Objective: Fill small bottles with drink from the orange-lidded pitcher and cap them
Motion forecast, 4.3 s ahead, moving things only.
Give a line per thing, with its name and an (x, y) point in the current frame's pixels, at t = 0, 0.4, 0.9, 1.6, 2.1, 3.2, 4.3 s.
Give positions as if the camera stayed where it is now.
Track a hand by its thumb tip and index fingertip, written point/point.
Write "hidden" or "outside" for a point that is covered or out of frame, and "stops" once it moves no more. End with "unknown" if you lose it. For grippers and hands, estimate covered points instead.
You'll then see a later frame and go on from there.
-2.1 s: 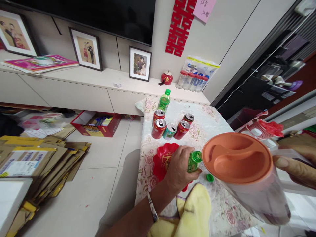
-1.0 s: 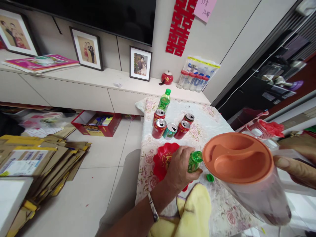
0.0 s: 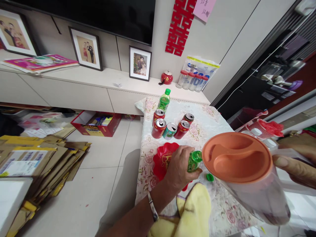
right hand: (275, 162)/(273, 166) (274, 163)/(269, 164) (274, 162)/(268, 162) (275, 162)/(267, 162) (274, 162)/(266, 161) (275, 162)/(268, 163) (275, 162)/(268, 163)

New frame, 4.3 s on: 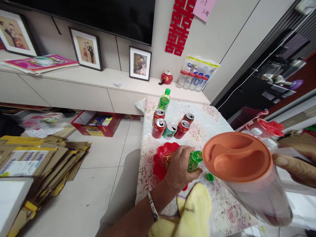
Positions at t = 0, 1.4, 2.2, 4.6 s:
clear pitcher with orange lid: (249, 175) (249, 176) (249, 176) (248, 148)
right hand: (274, 162)/(268, 163) (273, 176)/(267, 171) (275, 161)/(273, 164) (287, 138)/(285, 157)

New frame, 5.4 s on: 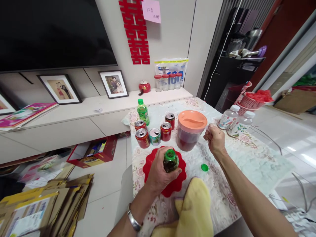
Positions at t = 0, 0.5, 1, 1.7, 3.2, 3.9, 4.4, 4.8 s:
green bottle cap: (204, 167) (204, 167) (204, 168) (197, 174) (167, 159) stops
right hand: (208, 123)/(204, 125) (215, 149)/(216, 147) (201, 168)/(204, 164) (194, 175)/(192, 168) (171, 158)/(168, 163) (171, 158)/(167, 164) stops

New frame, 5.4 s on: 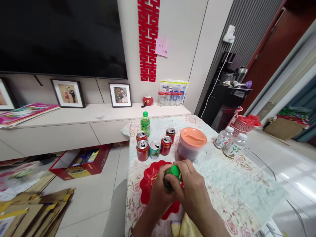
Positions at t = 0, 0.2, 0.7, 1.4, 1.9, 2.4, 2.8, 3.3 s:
right hand: (172, 173)/(171, 171) (177, 174)/(171, 167) (178, 176)/(172, 162) (179, 177)/(177, 157) (176, 176)/(178, 153) (176, 175)/(172, 160) (173, 174)/(169, 165) (173, 174)/(170, 166)

